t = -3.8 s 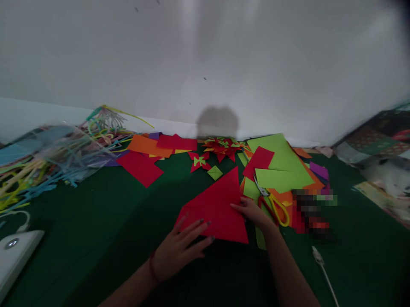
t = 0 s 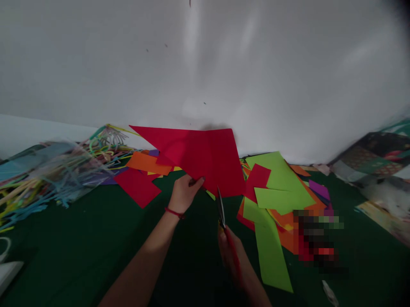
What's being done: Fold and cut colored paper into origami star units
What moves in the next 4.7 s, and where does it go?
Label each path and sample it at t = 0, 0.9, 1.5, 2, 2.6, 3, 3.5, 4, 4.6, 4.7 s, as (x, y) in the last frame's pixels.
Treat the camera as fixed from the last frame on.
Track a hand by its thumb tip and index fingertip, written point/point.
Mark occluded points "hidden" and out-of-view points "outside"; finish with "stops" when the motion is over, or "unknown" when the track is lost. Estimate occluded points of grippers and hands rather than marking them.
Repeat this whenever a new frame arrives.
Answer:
large red paper sheet: (199, 156) (197, 157) (198, 156) (199, 159) (202, 166) (202, 165) (202, 168) (202, 170) stops
left hand: (204, 177)/(201, 186) (203, 177)/(199, 188) (204, 177)/(201, 188) (205, 179)/(203, 189) (208, 187)/(206, 196) (209, 187)/(207, 197) (210, 190)/(210, 199) (212, 192)/(211, 200) (199, 184)/(201, 178) (200, 185)/(203, 185)

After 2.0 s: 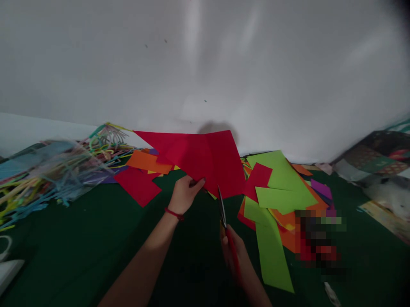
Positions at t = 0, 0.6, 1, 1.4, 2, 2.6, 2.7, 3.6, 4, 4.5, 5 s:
large red paper sheet: (200, 158) (202, 165) (203, 164) (203, 167) (203, 169) (201, 169) (201, 170) (196, 170) (199, 174) (199, 174) (204, 178)
left hand: (206, 178)/(203, 188) (208, 186)/(207, 195) (209, 187)/(208, 197) (211, 189)/(210, 198) (213, 191)/(212, 200) (199, 183)/(201, 177) (201, 184)/(204, 184) (205, 192)/(205, 194) (208, 195)/(208, 203) (207, 196)/(207, 202) (211, 200)/(210, 208)

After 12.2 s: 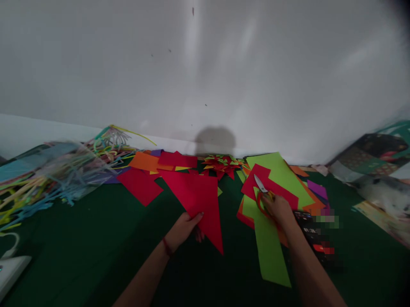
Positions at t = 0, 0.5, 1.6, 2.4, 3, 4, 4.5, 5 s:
large red paper sheet: (200, 198) (201, 200) (206, 229) (215, 228) (207, 212) (210, 203) (217, 232) (214, 211)
left hand: (205, 211)/(204, 231) (210, 216)/(210, 231) (201, 249)/(211, 244) (197, 217)/(197, 219) (179, 216)/(171, 223) (195, 216)/(194, 212) (195, 206)/(197, 198) (208, 186)/(205, 187)
right hand: (263, 197)/(268, 198) (215, 227)/(215, 228) (225, 243)/(224, 232) (232, 235)/(234, 243) (231, 225)/(229, 222) (242, 199)/(229, 192) (222, 214)/(223, 202) (222, 188)/(225, 184)

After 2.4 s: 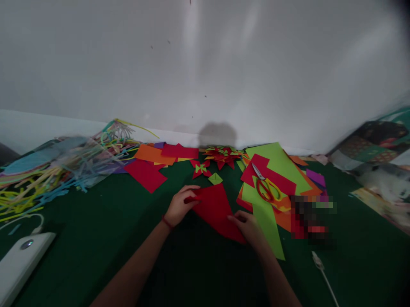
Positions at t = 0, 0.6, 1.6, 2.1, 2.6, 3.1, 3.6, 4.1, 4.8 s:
large red paper sheet: (215, 210) (208, 196) (210, 187) (217, 211) (213, 193) (209, 197) (209, 198) (215, 198) (215, 199)
left hand: (198, 200)/(198, 202) (182, 199)/(175, 206) (197, 199)/(196, 195) (196, 188)/(198, 182) (208, 171)/(205, 172) (202, 167)/(202, 171) stops
right hand: (231, 215)/(233, 223) (230, 207)/(228, 206) (239, 182)/(228, 178) (221, 196)/(222, 186) (221, 172)/(224, 170) (217, 173)/(219, 171) (218, 173)/(219, 172) (222, 172)/(224, 170) (222, 172)/(226, 172)

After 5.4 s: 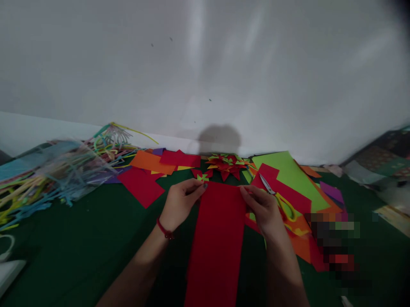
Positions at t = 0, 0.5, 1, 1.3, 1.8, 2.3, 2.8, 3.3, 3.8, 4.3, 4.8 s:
large red paper sheet: (217, 243) (220, 242) (211, 221) (210, 222) (208, 207) (207, 198) (201, 190) (211, 217) (223, 209) (226, 192) (213, 206)
left hand: (207, 186)/(207, 190) (205, 185)/(206, 188) (197, 180)/(197, 182) (194, 177)/(194, 179) (188, 173)/(189, 176) (179, 171)/(179, 171) (172, 170)/(172, 170) (191, 176)/(191, 177) (212, 192)/(214, 195) (206, 190)/(212, 192) (210, 191)/(213, 186)
right hand: (243, 191)/(236, 191) (236, 190)/(233, 190) (226, 194)/(235, 206) (223, 194)/(228, 204) (222, 192)/(226, 198) (222, 190)/(223, 198) (220, 197)/(223, 203) (228, 196)/(221, 199) (232, 194)/(226, 192) (239, 192)/(233, 191) (231, 205)/(224, 205)

